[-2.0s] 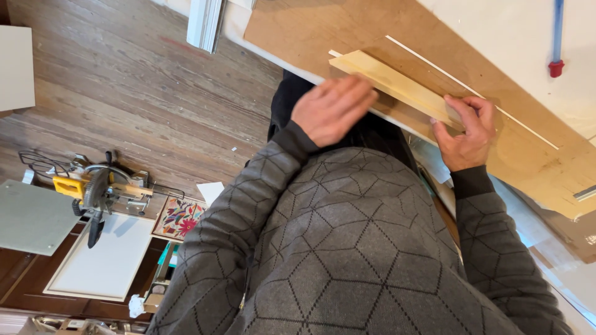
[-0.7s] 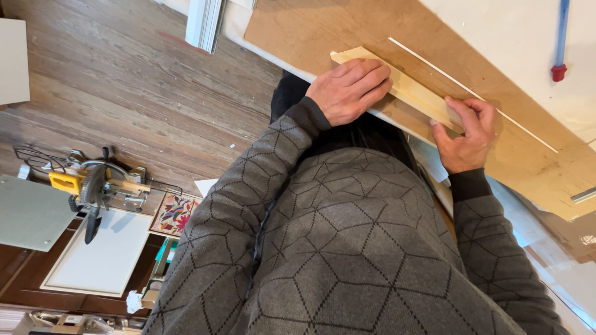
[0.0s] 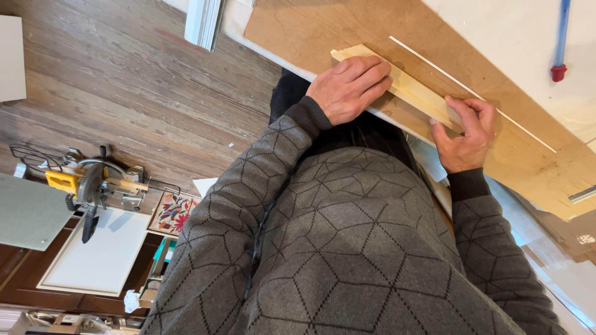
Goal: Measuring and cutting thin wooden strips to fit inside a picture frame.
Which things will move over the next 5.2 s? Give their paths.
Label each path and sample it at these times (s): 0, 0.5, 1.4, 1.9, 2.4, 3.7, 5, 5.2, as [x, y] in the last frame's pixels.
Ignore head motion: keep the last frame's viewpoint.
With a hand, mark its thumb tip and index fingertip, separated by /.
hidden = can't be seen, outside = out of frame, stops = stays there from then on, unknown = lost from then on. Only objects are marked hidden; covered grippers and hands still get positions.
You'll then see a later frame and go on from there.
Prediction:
mitered wooden molding piece: [406, 87] [406, 87] [405, 91] [353, 42] [412, 58] [426, 49] [420, 53] [421, 53]
left hand: [370, 96]/[387, 75] [370, 96]/[388, 74] [369, 96]/[386, 77] [370, 92]/[385, 63] [388, 66]/[384, 40] [392, 53]/[405, 32] [390, 55]/[399, 36] [391, 56]/[400, 37]
right hand: [434, 121]/[448, 104] [434, 121]/[448, 103] [431, 122]/[446, 104] [363, 19]/outside unknown

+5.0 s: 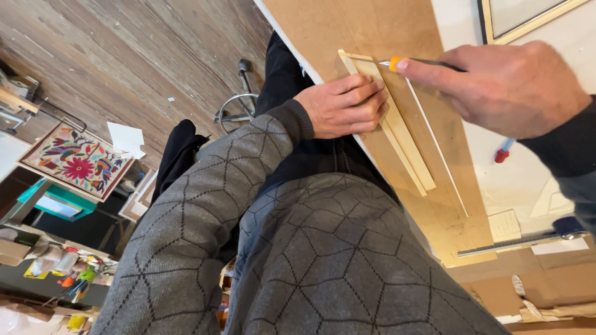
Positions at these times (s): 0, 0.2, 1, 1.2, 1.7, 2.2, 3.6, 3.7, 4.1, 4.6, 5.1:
mitered wooden molding piece: [391, 123] [392, 123] [392, 123] [390, 123] [394, 124] [392, 122] [372, 109] [373, 110] [440, 118] [435, 144] [413, 162]
orange and black utility knife: [421, 66] [410, 61] [414, 63] [418, 64] [420, 66] [417, 64] [512, 141] stops
left hand: [365, 109]/[381, 99] [365, 111]/[381, 100] [365, 109]/[382, 100] [365, 108]/[384, 100] [368, 108]/[385, 100] [367, 108]/[384, 100] [344, 129]/[382, 100] [342, 123]/[376, 98] outside [303, 25]/[317, 16] [310, 20]/[309, 13]
right hand: [450, 83]/[407, 63] [427, 82]/[394, 62] [443, 86]/[399, 63] [447, 88]/[405, 64] [436, 86]/[399, 64] [443, 86]/[399, 65] [390, 145]/[416, 132] [380, 146]/[406, 130] [426, 164]/[449, 157] [421, 183]/[444, 181] [409, 198]/[426, 193]

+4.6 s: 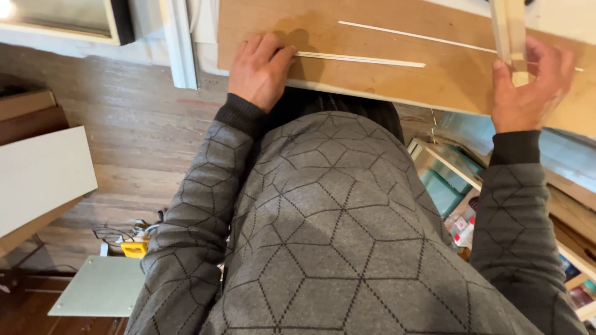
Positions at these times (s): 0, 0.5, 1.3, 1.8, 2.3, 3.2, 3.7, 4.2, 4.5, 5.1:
mitered wooden molding piece: [509, 33] [511, 67] [497, 76] stops
thin wooden strip: [359, 59] [364, 58] [366, 59] [357, 57] [354, 43] outside outside outside outside outside
thin wooden strip: [359, 61] [364, 60] [366, 62] [357, 58] [353, 46] outside outside outside outside outside
left hand: [290, 60]/[293, 48] [294, 54]/[289, 52] [305, 59]/[301, 56] [272, 38]/[267, 38] [279, 49]/[276, 47] outside outside outside outside outside
right hand: [505, 76]/[524, 53] [524, 101]/[537, 80] [417, 73]/[424, 66] [413, 65]/[422, 66] [409, 69]/[417, 66] [334, 31]/[330, 11] outside outside outside outside

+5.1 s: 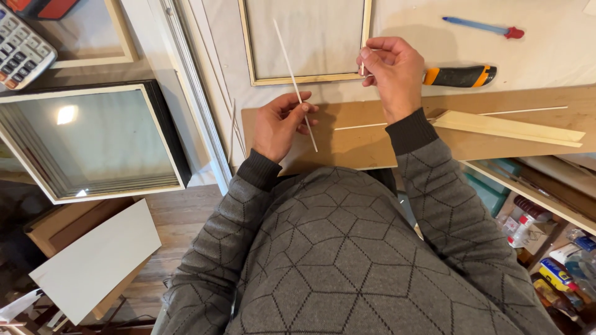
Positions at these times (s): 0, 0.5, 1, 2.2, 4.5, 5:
right hand: [364, 51]/[367, 46] [368, 37]/[375, 32] [367, 31]/[377, 26] [365, 28]/[373, 29] unknown

